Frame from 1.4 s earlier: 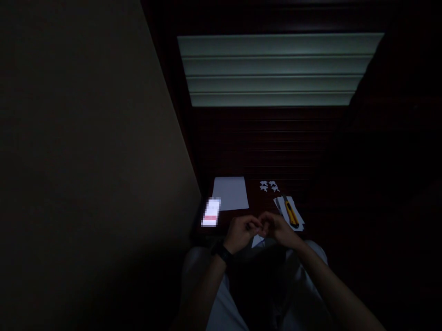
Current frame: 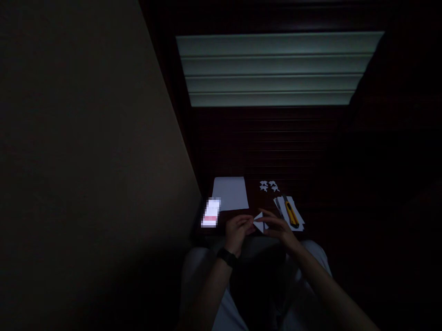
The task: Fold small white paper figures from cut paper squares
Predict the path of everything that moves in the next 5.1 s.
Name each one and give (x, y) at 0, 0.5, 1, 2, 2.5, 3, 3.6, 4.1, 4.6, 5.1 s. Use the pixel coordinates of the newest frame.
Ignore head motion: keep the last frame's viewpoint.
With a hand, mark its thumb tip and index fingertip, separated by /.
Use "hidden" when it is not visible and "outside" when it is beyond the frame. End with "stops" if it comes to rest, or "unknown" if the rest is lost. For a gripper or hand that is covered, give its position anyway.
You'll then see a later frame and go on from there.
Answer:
small folded white paper: (260, 222) (263, 229) (264, 227) (265, 226) (266, 230) (266, 228) (268, 227) (267, 227) (270, 228) (271, 229)
left hand: (253, 219)/(253, 217) (258, 224)/(258, 223) (261, 223)/(260, 221) (260, 224)/(260, 223) (262, 225)/(263, 225) (262, 224)/(262, 223) (265, 226)/(264, 221) (264, 226)/(264, 224) (267, 229)/(267, 228) (268, 231)/(267, 228)
right hand: (264, 232)/(260, 221) (266, 237)/(262, 232) (266, 232)/(261, 229) (263, 231)/(262, 232) (264, 228)/(264, 228) (265, 230)/(264, 227) (267, 229)/(269, 225) (267, 230)/(269, 220) (267, 235)/(263, 215) (264, 235)/(260, 217)

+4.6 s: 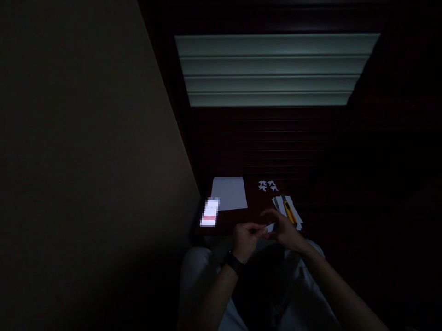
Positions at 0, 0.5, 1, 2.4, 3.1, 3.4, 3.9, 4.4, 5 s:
small folded white paper: (269, 228) (271, 229) (269, 231) (261, 226) (251, 199) (248, 193) (249, 193) (249, 190) (248, 187)
left hand: (267, 229)/(266, 228) (267, 231)/(267, 228) (267, 231)/(265, 226) (258, 222)/(257, 220) (248, 199)/(248, 197) (247, 192)/(246, 192) (247, 192)/(247, 190) (246, 190)/(247, 189) (245, 188)/(246, 184)
right hand: (266, 235)/(262, 215) (264, 235)/(259, 217) (263, 239)/(258, 222) (267, 224)/(265, 213) (257, 200)/(258, 196) (254, 189)/(254, 184) (252, 191)/(252, 191) stops

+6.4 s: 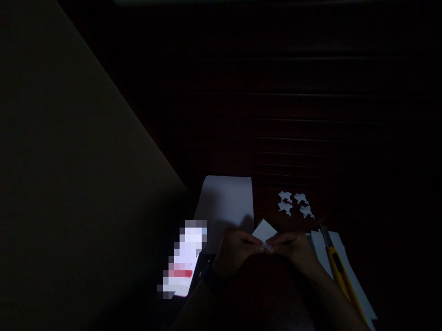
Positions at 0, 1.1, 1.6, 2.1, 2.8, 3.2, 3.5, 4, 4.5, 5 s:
small folded white paper: (264, 234) (267, 232) (267, 234) (266, 234) (263, 233) (268, 237) (275, 236) (274, 233) (275, 231) (270, 231)
left hand: (264, 248)/(263, 245) (267, 245)/(264, 244) (268, 245)/(262, 239) (267, 242)/(259, 236) (264, 235)/(255, 221) (268, 241)/(259, 225) (269, 238)/(262, 221) (264, 234)/(267, 241) (271, 240)/(273, 239) (259, 228)/(266, 240)
right hand: (269, 249)/(269, 245) (271, 243)/(274, 244) (272, 241)/(282, 241) (274, 238)/(281, 235) (267, 247)/(273, 224) (266, 252)/(268, 225) (269, 247)/(272, 226) (270, 242)/(273, 226) (274, 235)/(277, 223) (273, 230)/(277, 221)

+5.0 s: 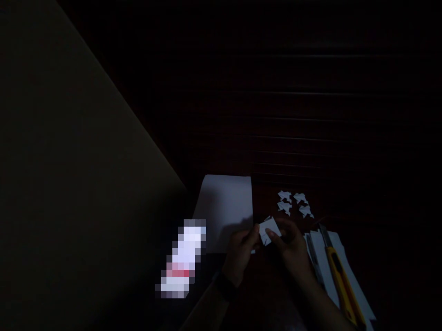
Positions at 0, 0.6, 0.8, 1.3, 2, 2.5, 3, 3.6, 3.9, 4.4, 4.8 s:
small folded white paper: (269, 231) (258, 227) (261, 230) (268, 234) (270, 233) (269, 228) (260, 229) (265, 233) (264, 239) (263, 242) (257, 237)
left hand: (259, 228)/(266, 240) (257, 229)/(256, 237) (257, 230)/(255, 234) (262, 235)/(261, 233) (260, 235)/(267, 232) (258, 229)/(262, 223) (257, 229)/(257, 221) (263, 235)/(261, 223) (263, 236)/(263, 228) (261, 232)/(261, 225) (263, 238)/(258, 225)
right hand: (272, 229)/(277, 221) (279, 231)/(281, 212) (278, 243)/(272, 226) (274, 234)/(276, 215) (275, 236)/(277, 221) (283, 233)/(278, 227) (280, 236)/(274, 223) (271, 233)/(271, 224) (269, 238)/(266, 233) (272, 235)/(271, 236) (269, 237)/(268, 237)

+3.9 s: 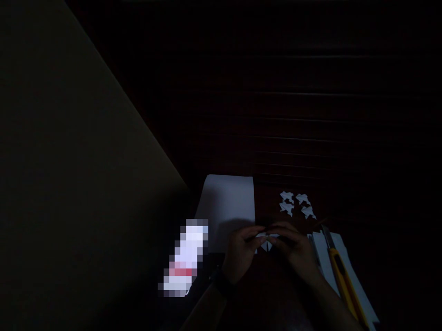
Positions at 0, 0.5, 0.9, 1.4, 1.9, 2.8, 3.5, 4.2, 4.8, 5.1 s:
small folded white paper: (267, 240) (265, 243) (259, 238) (259, 236) (258, 234) (257, 237) (257, 238) (258, 240) (257, 235) (257, 235)
left hand: (266, 237)/(266, 229) (263, 232)/(264, 226) (265, 239)/(260, 226) (264, 239)/(256, 225) (261, 237)/(254, 222) (258, 242)/(255, 223) (259, 243)/(259, 228) (260, 239)/(260, 229) (261, 232)/(258, 224) (262, 232)/(260, 225)
right hand: (272, 238)/(268, 234) (274, 236)/(273, 237) (272, 237)/(270, 238) (272, 237)/(270, 237) (276, 246)/(266, 238) (273, 254)/(262, 245) (273, 251)/(264, 243) (277, 254)/(266, 247) (271, 241)/(268, 252) (266, 243)/(267, 252)

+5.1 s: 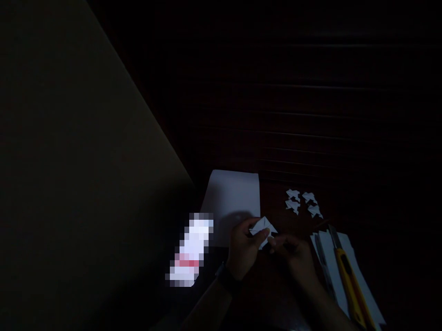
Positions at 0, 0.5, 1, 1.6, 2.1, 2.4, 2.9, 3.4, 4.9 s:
small folded white paper: (264, 231) (267, 232) (269, 237) (273, 242) (272, 244) (273, 237) (268, 237) (260, 236) (269, 234)
left hand: (269, 228)/(267, 222) (271, 232)/(269, 224) (269, 230)/(268, 231) (275, 238)/(272, 232) (275, 238)/(273, 239) (274, 235)/(273, 237) (270, 231)/(270, 228) (267, 229)/(266, 226) (280, 239)/(273, 225)
right hand: (273, 239)/(273, 248) (275, 239)/(277, 249) (272, 240)/(270, 239) (272, 247)/(274, 252) (270, 249)/(274, 253) (272, 241)/(273, 245) (268, 244)/(269, 247) (274, 243)/(269, 239) (283, 237)/(282, 237)

